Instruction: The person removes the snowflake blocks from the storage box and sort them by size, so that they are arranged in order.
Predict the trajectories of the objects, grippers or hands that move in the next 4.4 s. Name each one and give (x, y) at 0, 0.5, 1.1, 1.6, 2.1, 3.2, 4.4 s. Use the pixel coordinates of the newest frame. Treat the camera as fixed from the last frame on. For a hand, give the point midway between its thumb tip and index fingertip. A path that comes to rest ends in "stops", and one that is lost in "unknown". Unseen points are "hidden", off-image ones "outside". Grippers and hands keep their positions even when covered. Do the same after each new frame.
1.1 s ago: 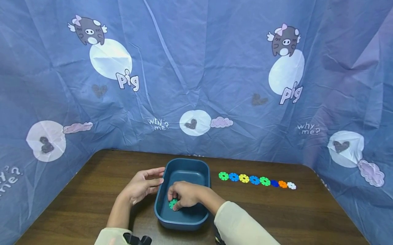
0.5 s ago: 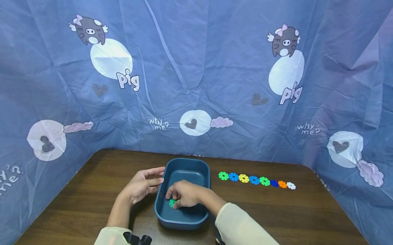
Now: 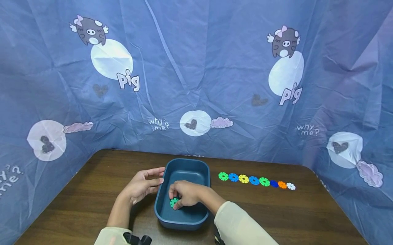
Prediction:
dark green snowflake block: (174, 203) (177, 199) (203, 175) (238, 163) (273, 166) (305, 186) (300, 188)
right hand: (172, 200) (176, 193) (202, 170) (235, 159) (267, 163) (302, 182) (299, 183)

